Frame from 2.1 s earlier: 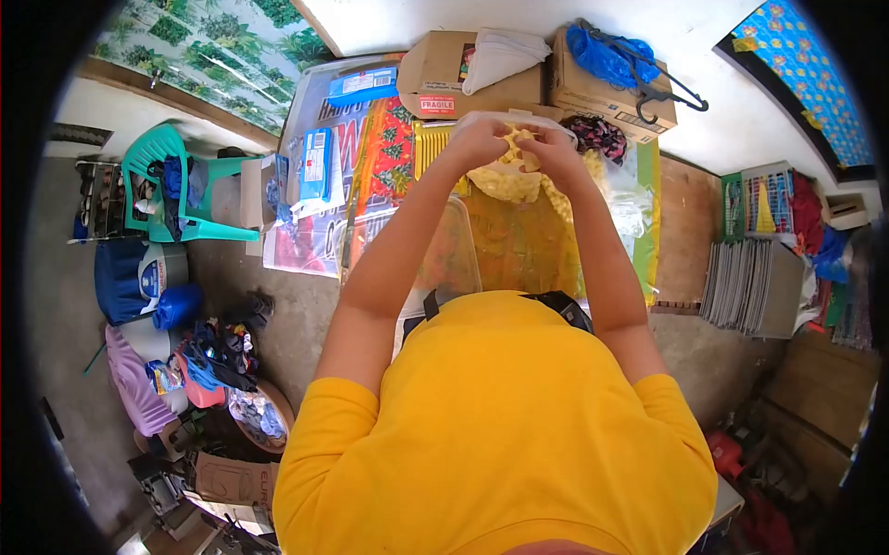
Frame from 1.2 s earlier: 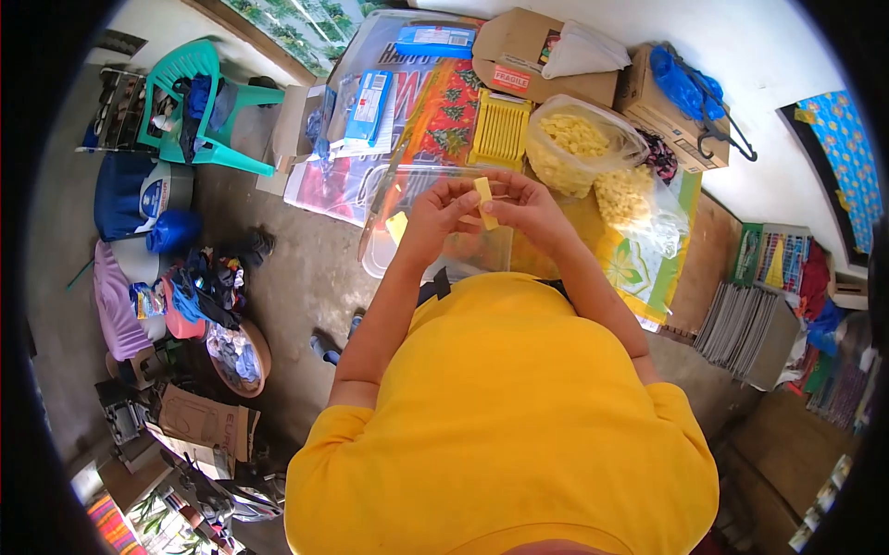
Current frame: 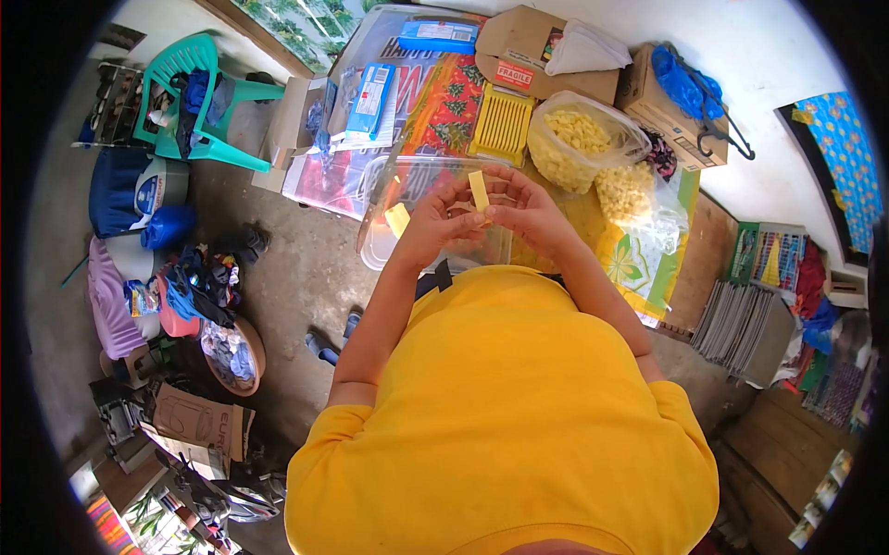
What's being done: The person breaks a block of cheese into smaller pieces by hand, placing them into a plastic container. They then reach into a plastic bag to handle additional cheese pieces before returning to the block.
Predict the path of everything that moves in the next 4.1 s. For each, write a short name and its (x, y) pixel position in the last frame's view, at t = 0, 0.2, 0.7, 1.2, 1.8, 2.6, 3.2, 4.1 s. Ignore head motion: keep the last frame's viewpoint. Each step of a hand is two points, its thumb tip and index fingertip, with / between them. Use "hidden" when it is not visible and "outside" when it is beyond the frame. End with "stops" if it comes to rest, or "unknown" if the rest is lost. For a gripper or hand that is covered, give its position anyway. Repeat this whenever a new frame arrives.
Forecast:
yellow cheese block: (479, 191) (479, 195) (477, 192) (477, 201) (482, 199) (497, 193) (488, 192) (496, 189)
yellow cheese stick: hidden hidden hidden hidden hidden (472, 202) (447, 196) (443, 210)
left hand: (482, 216)/(481, 186) (480, 218)/(480, 187) (468, 201)/(476, 186) (475, 206)/(480, 188) (474, 202)/(479, 185) (463, 182)/(478, 184) (475, 196)/(473, 194) (459, 188)/(470, 189)
right hand: (492, 211)/(484, 172) (493, 215)/(483, 175) (488, 215)/(484, 167) (485, 212)/(484, 167) (491, 203)/(489, 162) (505, 181)/(493, 164) (497, 199)/(490, 184) (505, 192)/(493, 176)

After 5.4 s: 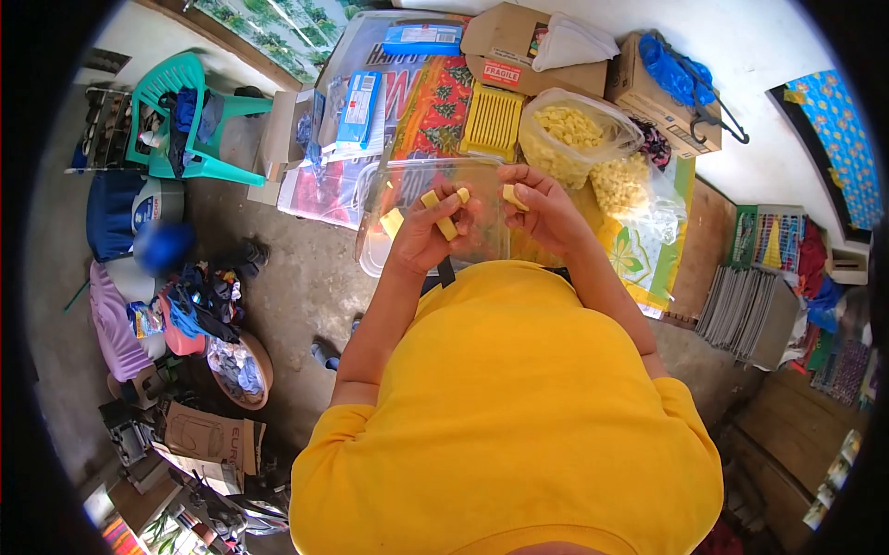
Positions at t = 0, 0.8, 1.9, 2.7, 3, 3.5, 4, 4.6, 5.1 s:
yellow cheese block: (514, 196) (561, 192) (527, 191) (523, 196) (526, 190) (523, 199) stops
yellow cheese stick: (440, 215) (498, 157) (467, 196) hidden hidden hidden hidden hidden hidden
left hand: (452, 197)/(463, 188) (530, 165)/(523, 160) (469, 204)/(460, 190) (498, 196)/(502, 197) (487, 195)/(498, 193) (499, 206)/(499, 199) (498, 207)/(500, 202) (491, 200)/(497, 199) (492, 197)/(500, 201)
right hand: (521, 186)/(502, 175) (562, 184)/(553, 174) (531, 195)/(525, 181) (514, 204)/(508, 188) (520, 195)/(512, 181) (514, 202)/(508, 194) (512, 203)/(505, 193) (508, 212)/(502, 192) (514, 206)/(506, 192)

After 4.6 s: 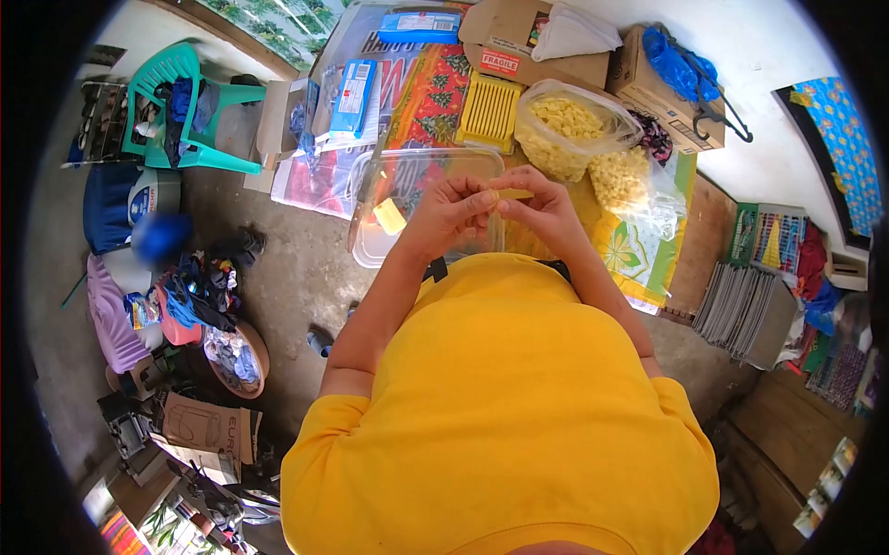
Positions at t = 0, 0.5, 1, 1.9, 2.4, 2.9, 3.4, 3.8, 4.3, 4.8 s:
yellow cheese block: (514, 194) (514, 192) (578, 127) (515, 186) (508, 186) (521, 186) (513, 187) (518, 187) stops
left hand: (484, 194)/(490, 193) (485, 191)/(493, 195) (477, 186)/(480, 190) (492, 172)/(496, 168) (480, 173)/(493, 175) (488, 178)/(503, 182) (490, 183)/(498, 181) stops
right hand: (501, 207)/(495, 186) (508, 201)/(499, 185) (575, 126)/(573, 110) (505, 192)/(503, 173) (508, 190)/(502, 177) (507, 192)/(508, 176) (518, 190)/(509, 175) (510, 194)/(505, 176) stops

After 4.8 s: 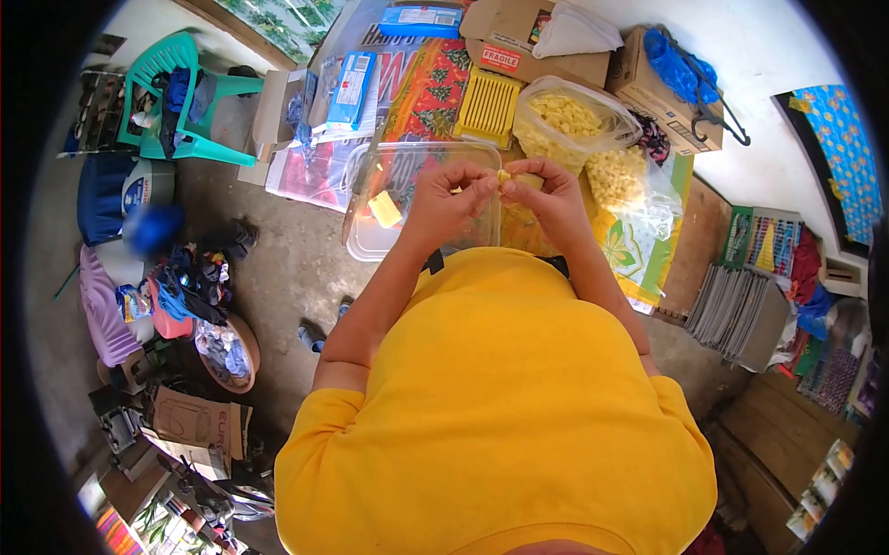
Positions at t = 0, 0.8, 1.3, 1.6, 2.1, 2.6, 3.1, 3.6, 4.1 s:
yellow cheese block: (521, 180) (520, 191) (568, 129) (570, 125) (515, 172) (510, 172) (512, 173) (510, 175) (514, 182)
left hand: (493, 179)/(493, 180) (494, 197)/(497, 193) (477, 178)/(482, 183) (466, 174)/(471, 176) (477, 169)/(481, 169) (479, 168)/(485, 172) (480, 169)/(485, 170) (488, 176)/(491, 173) (490, 178)/(493, 181)
right hand: (511, 187)/(510, 172) (514, 198)/(505, 183) (560, 127)/(567, 116) (565, 116)/(563, 107) (525, 173)/(511, 157) (510, 179)/(502, 162) (507, 182)/(506, 164) (507, 185)/(506, 166) (515, 187)/(506, 171)

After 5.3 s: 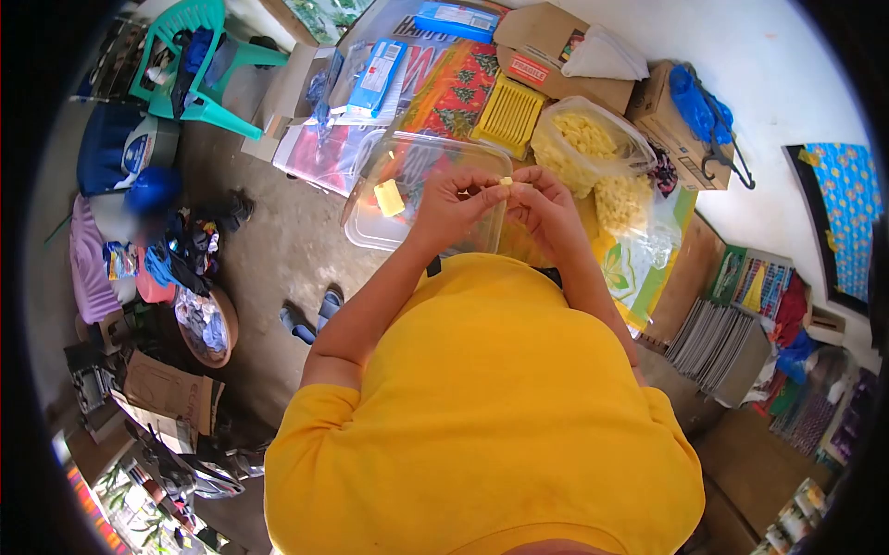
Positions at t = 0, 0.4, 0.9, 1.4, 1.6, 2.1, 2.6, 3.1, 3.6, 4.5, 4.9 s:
yellow cheese block: (507, 182) (485, 184) (490, 186) (501, 187) (505, 188) (522, 179) (587, 133) (523, 182) (508, 194) (500, 180) (493, 182)
left hand: (502, 193)/(501, 185) (481, 194)/(482, 189) (483, 194)/(483, 192) (484, 189)/(485, 189) (486, 189)/(487, 192) (482, 185)/(483, 189) (472, 184)/(474, 184) (477, 184)/(483, 189) (479, 185)/(489, 193) (484, 189)/(485, 187) (482, 182)/(483, 187)
right hand: (520, 187)/(514, 180) (501, 185)/(491, 177) (497, 191)/(492, 177) (494, 202)/(492, 176) (497, 201)/(494, 177) (515, 185)/(510, 167) (582, 138)/(588, 124) (503, 197)/(502, 169) (490, 204)/(485, 178) (502, 193)/(499, 172) (507, 188)/(500, 172)

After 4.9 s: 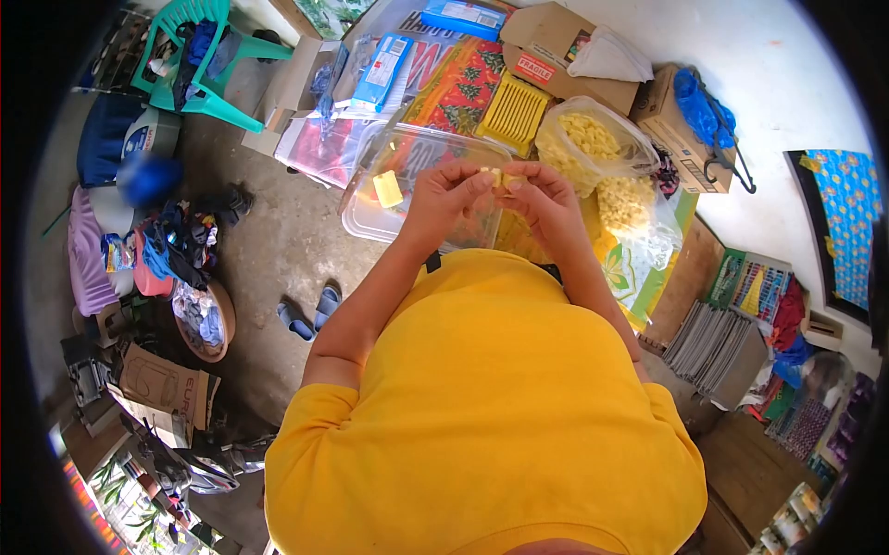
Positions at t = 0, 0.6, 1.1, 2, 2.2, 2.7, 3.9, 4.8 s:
yellow cheese block: (500, 178) (499, 178) (496, 176) (499, 180) (506, 179) (594, 136) (514, 197) (517, 194)
left hand: (488, 178)/(489, 182) (489, 184)/(490, 184) (495, 187)/(497, 183) (491, 186)/(491, 188) (487, 181)/(491, 184) (480, 175)/(491, 179) (502, 198)/(507, 196) (500, 187)/(506, 196)
right hand: (514, 184)/(507, 168) (512, 185)/(505, 174) (514, 185)/(508, 172) (514, 180)/(499, 170) (522, 177)/(506, 169) (595, 134)/(594, 127) (508, 212)/(502, 178) (514, 210)/(513, 176)

